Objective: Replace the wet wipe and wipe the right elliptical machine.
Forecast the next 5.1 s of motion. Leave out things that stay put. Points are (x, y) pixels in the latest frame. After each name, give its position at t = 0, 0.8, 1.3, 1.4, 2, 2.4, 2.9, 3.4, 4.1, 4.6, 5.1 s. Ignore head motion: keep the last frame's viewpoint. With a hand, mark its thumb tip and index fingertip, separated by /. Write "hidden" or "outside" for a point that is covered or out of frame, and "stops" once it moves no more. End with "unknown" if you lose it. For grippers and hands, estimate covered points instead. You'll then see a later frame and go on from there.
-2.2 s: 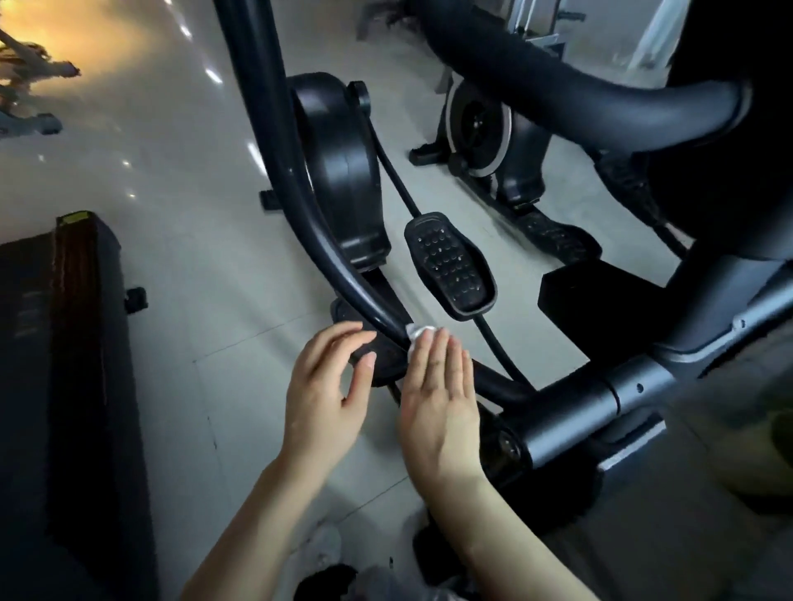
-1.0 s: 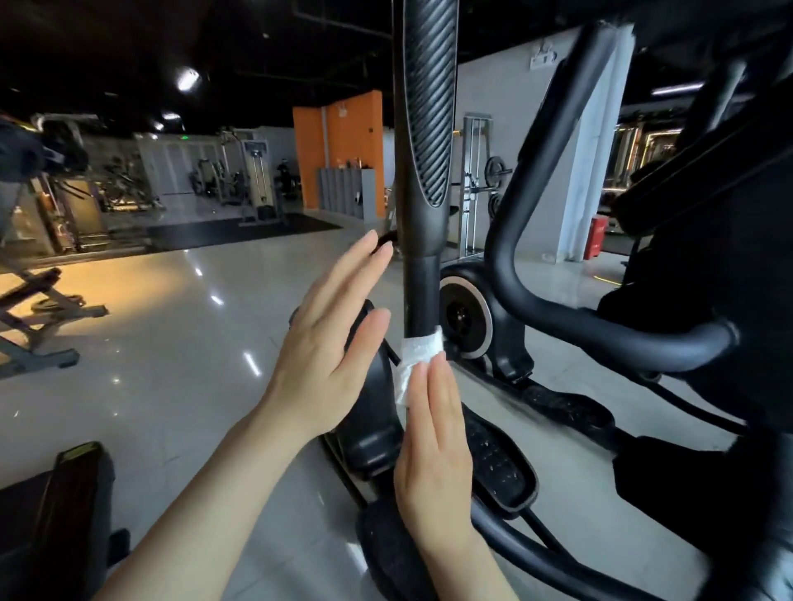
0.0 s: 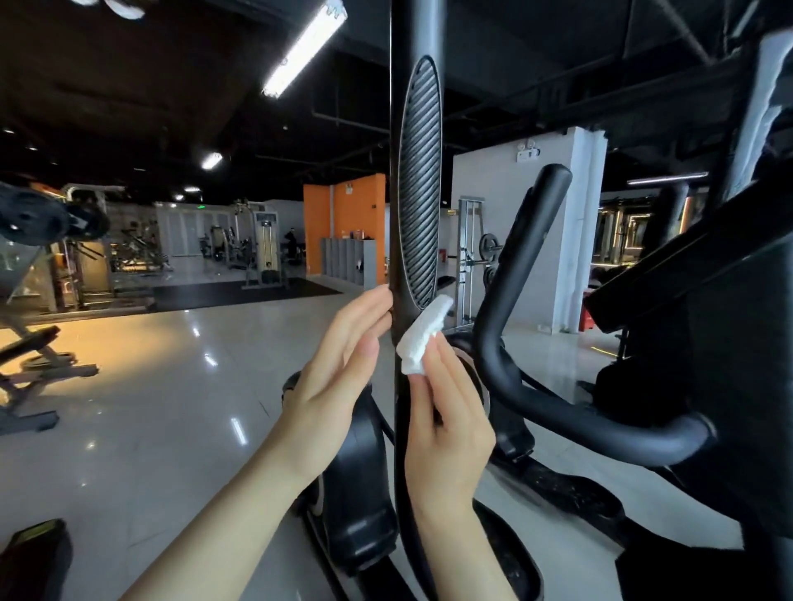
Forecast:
white wet wipe: (423, 335) outside outside outside outside outside outside (365, 117) (379, 185) (387, 306) (388, 441)
left hand: (380, 329)/(396, 278) (399, 118)/(410, 38) (443, 69)/outside (457, 76)/outside (415, 89)/(392, 12) (393, 93)/(367, 17) (371, 112)/(346, 48) (326, 125)/(322, 77) (303, 227)/(344, 207) (309, 286)/(368, 262) (291, 356)/(358, 335)
right hand: (422, 372)/(429, 341) (444, 27)/(435, 37) outside outside outside outside outside (374, 82)/(394, 106) (391, 183)/(393, 189) (399, 283)/(390, 290) (411, 444)/(403, 440)

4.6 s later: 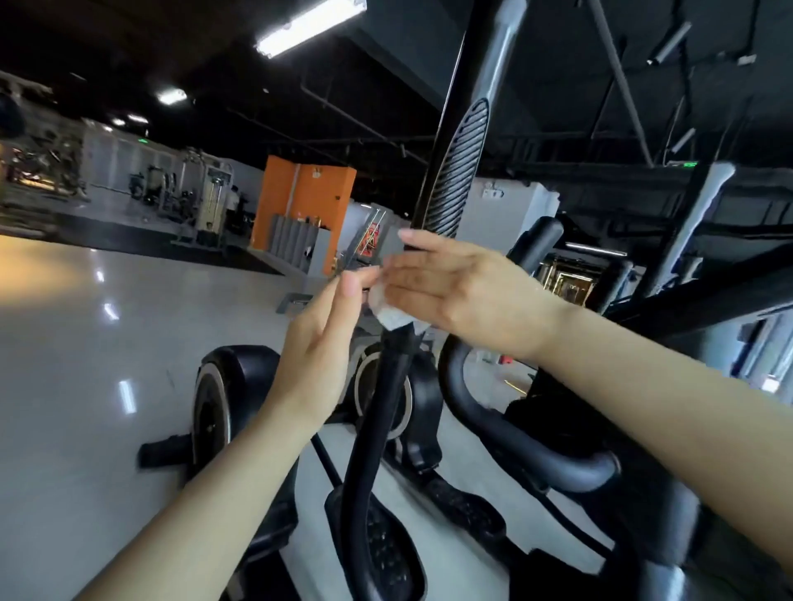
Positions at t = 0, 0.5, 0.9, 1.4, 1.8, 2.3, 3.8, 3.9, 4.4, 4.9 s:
white wet wipe: (390, 307) (354, 436) (372, 369) (375, 359) (340, 501) (338, 462) (365, 556) (363, 552) outside outside
left hand: (344, 272)/(385, 262) (304, 336)/(358, 329) (314, 383)/(347, 361) (296, 440)/(328, 408) (310, 473)/(334, 440) (305, 462)/(305, 420) (346, 542)/(346, 490) (337, 535)/(344, 489) (355, 553)/(345, 497) (359, 590)/(346, 533)
right hand: (408, 289)/(396, 293) (379, 442)/(367, 438) (397, 389)/(381, 369) (409, 369)/(386, 355) (366, 518)/(341, 498) (371, 472)/(353, 453) outside/(355, 599) (362, 595)/(341, 581) outside outside

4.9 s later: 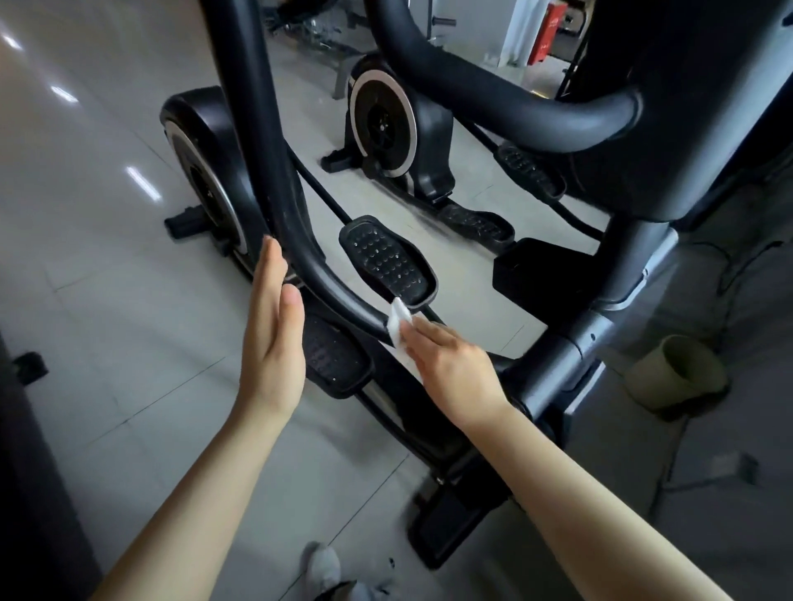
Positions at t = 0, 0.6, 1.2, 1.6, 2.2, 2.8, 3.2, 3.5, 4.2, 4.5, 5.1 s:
white wet wipe: (399, 322) (411, 334) (282, 162) (283, 177) (344, 300) (436, 351) (301, 333) (322, 304) (282, 220) (313, 266) (252, 163)
left hand: (291, 286)/(273, 240) (298, 312)/(294, 274) (227, 215)/(247, 179) (206, 211)/(193, 168) (276, 281)/(278, 245) (369, 390)/(382, 378) (289, 330)/(292, 336) (325, 282)/(330, 293) (268, 253)/(282, 201) (298, 277)/(330, 261) (237, 165)/(257, 169)
right hand: (421, 358)/(403, 336) (421, 350)/(415, 344) (282, 177)/(291, 158) (282, 195)/(290, 182) (365, 331)/(348, 315) (443, 367)/(443, 375) (311, 303)/(324, 269) (304, 240)/(294, 233) (291, 233)/(307, 236) (238, 203)/(286, 207) (190, 177)/(192, 146)

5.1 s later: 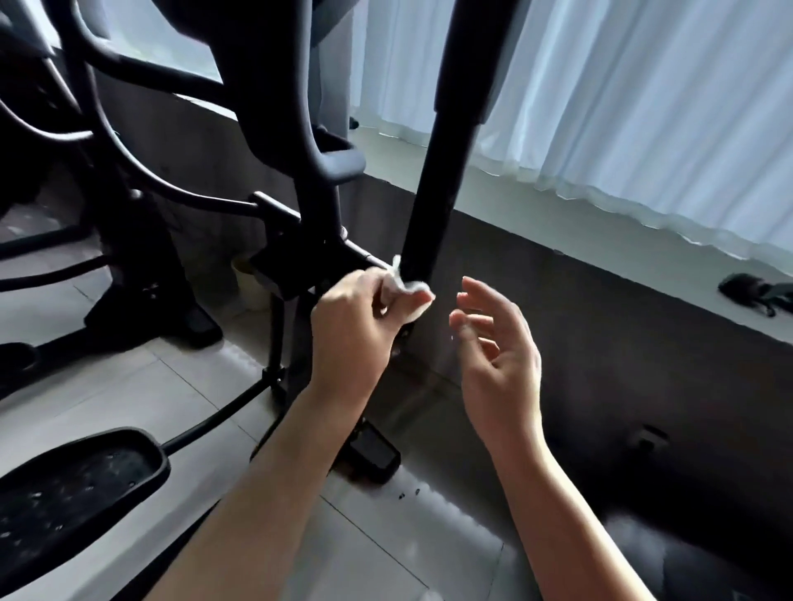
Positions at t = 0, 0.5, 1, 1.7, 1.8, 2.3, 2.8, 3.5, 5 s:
white wet wipe: (408, 292) (428, 224) (415, 239) (441, 170) (438, 168) (419, 194) (419, 223) (413, 249) (381, 359)
left hand: (430, 288)/(396, 303) (461, 193)/(429, 219) (407, 226)/(422, 238) (414, 140)/(422, 147) (403, 141)/(406, 153) (382, 159)/(409, 150) (397, 201)/(405, 178) (397, 230)/(400, 218) (373, 356)/(373, 340)
right hand: (456, 311)/(461, 281) (469, 246)/(476, 240) (443, 244)/(448, 247) (492, 172)/(473, 148) (498, 182)/(480, 141) (454, 165)/(459, 151) (413, 193)/(466, 201) (410, 216)/(460, 224) (385, 368)/(405, 373)

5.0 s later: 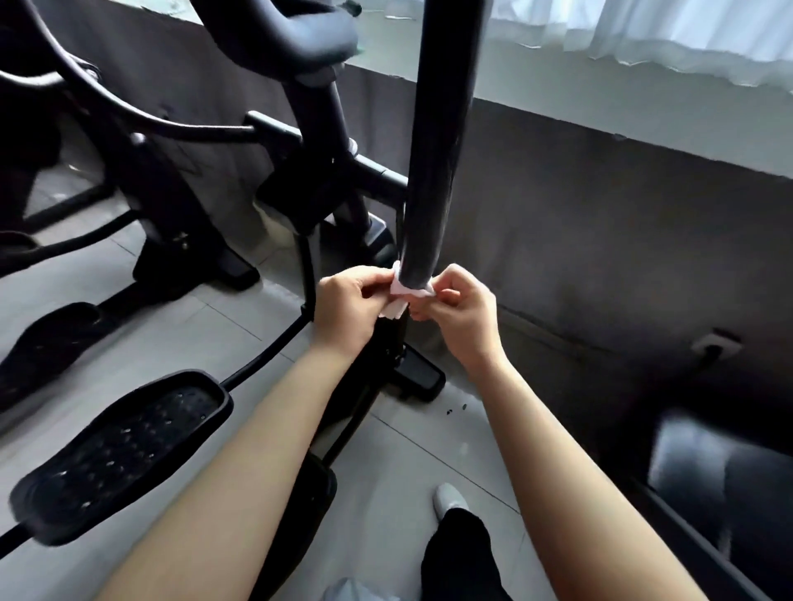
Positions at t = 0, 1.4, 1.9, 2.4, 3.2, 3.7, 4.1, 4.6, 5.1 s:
white wet wipe: (406, 292) (421, 279) (411, 251) (430, 214) (407, 255) (406, 236) (410, 251) (404, 252) (440, 245)
left hand: (397, 289)/(395, 271) (413, 279)/(410, 259) (406, 252)/(418, 247) (414, 215)/(436, 202) (389, 263)/(426, 255) (402, 237)/(412, 228) (396, 253)/(432, 243) (389, 243)/(437, 259) (422, 247)/(425, 241)
right hand: (412, 301)/(436, 305) (422, 281)/(441, 264) (438, 260)/(445, 232) (435, 248)/(457, 216) (406, 238)/(412, 202) (401, 242)/(409, 192) (395, 240)/(410, 197) (390, 241)/(400, 196) (436, 219)/(452, 167)

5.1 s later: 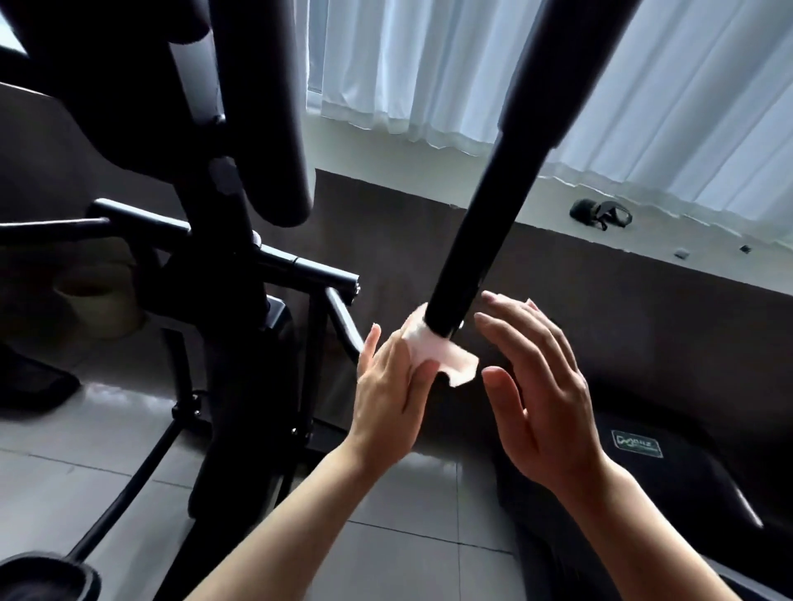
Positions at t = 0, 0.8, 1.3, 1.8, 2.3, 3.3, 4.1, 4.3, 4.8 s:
white wet wipe: (439, 349) (478, 271) (526, 172) (505, 255) (526, 131) (525, 94) outside hidden hidden
left hand: (425, 354)/(421, 347) (478, 270)/(446, 265) (549, 166)/(485, 181) (539, 249)/(499, 202) (406, 234)/(430, 212) (348, 54)/outside outside outside outside
right hand: (493, 354)/(484, 308) (547, 282)/(566, 234) (576, 227)/(598, 175) (482, 264)/(490, 205) (532, 135)/(521, 128) (538, 154)/(525, 96) outside unknown

